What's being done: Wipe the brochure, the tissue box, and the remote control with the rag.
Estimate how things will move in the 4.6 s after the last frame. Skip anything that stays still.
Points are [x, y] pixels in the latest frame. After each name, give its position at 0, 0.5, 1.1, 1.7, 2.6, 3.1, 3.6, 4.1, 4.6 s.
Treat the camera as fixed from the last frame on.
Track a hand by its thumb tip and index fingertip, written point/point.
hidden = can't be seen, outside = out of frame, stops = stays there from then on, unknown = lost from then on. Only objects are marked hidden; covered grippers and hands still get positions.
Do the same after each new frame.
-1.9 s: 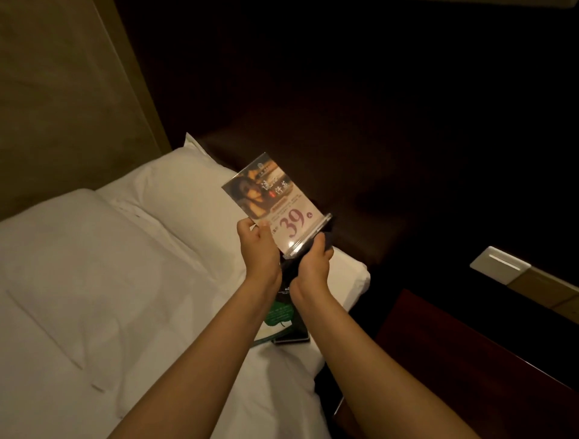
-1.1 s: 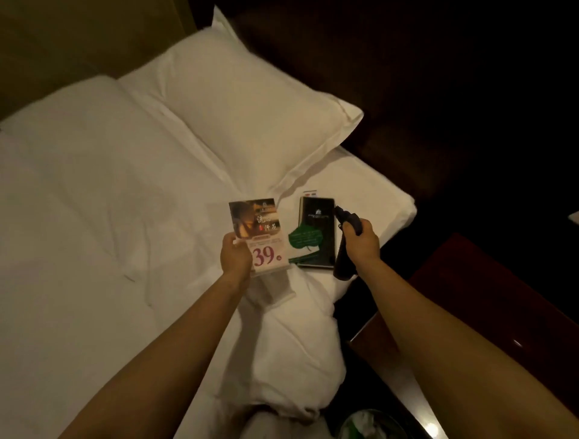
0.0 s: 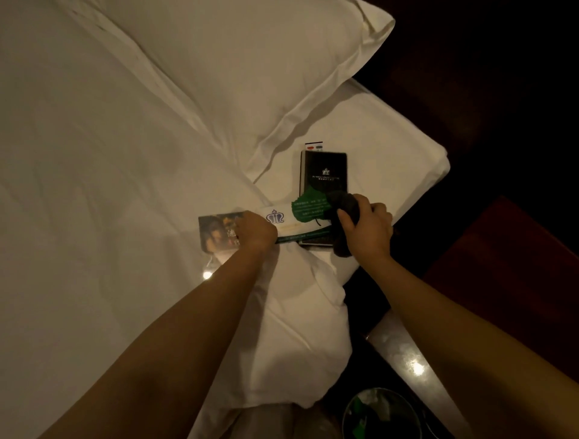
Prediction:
dark rag: [344, 220] [289, 201] [303, 194] [356, 204] [377, 234] [395, 226] [367, 207] [393, 148] [368, 217]
white card with green leaf: [297, 217] [312, 188] [348, 195] [323, 236] [312, 253] stops
black leather folder: [324, 190] [324, 190] [324, 190] [324, 190] [324, 190] [335, 201] [358, 192] [401, 220] [387, 209]
left hand: [267, 228]/[252, 222] [266, 201]/[272, 204] [284, 202]/[292, 201] [268, 216]/[275, 219] [270, 203]/[260, 181] [322, 192]/[305, 199] [336, 169]/[326, 183] [350, 184]/[369, 198] [338, 175]/[354, 190]
right hand: [342, 209]/[355, 195] [279, 206]/[289, 181] [295, 211]/[303, 182] [353, 208]/[360, 184] [381, 232]/[391, 218] [400, 224]/[409, 211] [359, 212]/[369, 190] [383, 151]/[392, 132] [352, 227]/[363, 205]

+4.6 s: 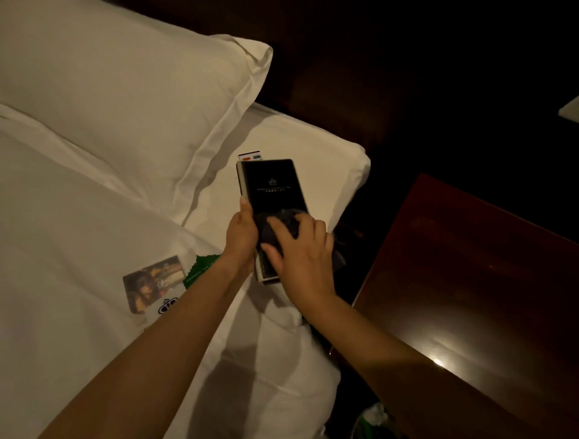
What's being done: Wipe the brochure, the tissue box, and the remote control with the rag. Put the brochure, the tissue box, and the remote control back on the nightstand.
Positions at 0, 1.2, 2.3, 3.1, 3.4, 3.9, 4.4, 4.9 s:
acrylic stand with 39 advertisement: [157, 289] [157, 289] [157, 289] [157, 289] [157, 289] [163, 282] [287, 225] [493, 237]
dark rag: [288, 228] [487, 333] [480, 357] stops
white card with green leaf: [188, 285] [188, 285] [188, 285] [188, 285] [193, 298] [204, 286] [325, 257] [534, 303]
black leather folder: [275, 215] [440, 233] [438, 219] [430, 219] stops
left hand: [243, 196]/[269, 206] [435, 206]/[426, 218] [398, 202]/[391, 191] [169, 256]/[170, 241] [132, 294]/[116, 289] [136, 264]/[141, 266] [261, 192]/[268, 194] [486, 194]/[488, 201]
right hand: [266, 242]/[274, 218] [477, 309]/[493, 304] [449, 231]/[471, 215] [227, 251]/[241, 247] [209, 260]/[226, 257] [234, 246]/[239, 247] [387, 227]/[376, 230] outside

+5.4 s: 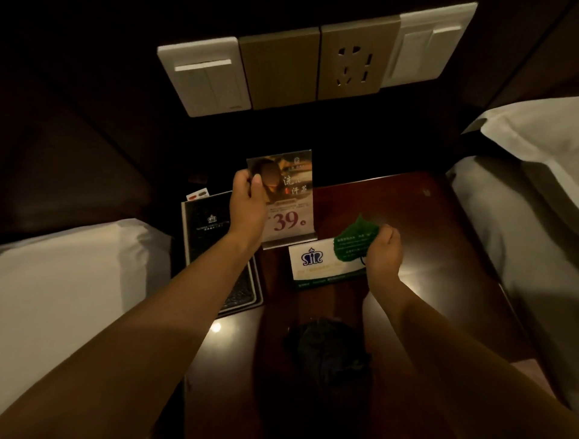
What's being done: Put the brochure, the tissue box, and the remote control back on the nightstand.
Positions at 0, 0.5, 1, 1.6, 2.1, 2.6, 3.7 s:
acrylic stand with 39 advertisement: [284, 199] [283, 185] [274, 175] [278, 177] stops
white card with green leaf: [333, 256] [327, 265] [327, 265] [327, 265] [331, 269] [372, 240] [372, 173]
left hand: [256, 177]/[261, 178] [267, 186]/[270, 186] [260, 187]/[257, 177] [259, 194]/[243, 178] [326, 277]/[316, 253] [346, 230]/[347, 208] [340, 193]/[337, 167]
right hand: [386, 228]/[374, 234] [303, 188]/[309, 194] [296, 183]/[297, 184] [304, 182]/[308, 175] [319, 223]/[306, 213] [394, 202]/[398, 206] [399, 176]/[410, 157]

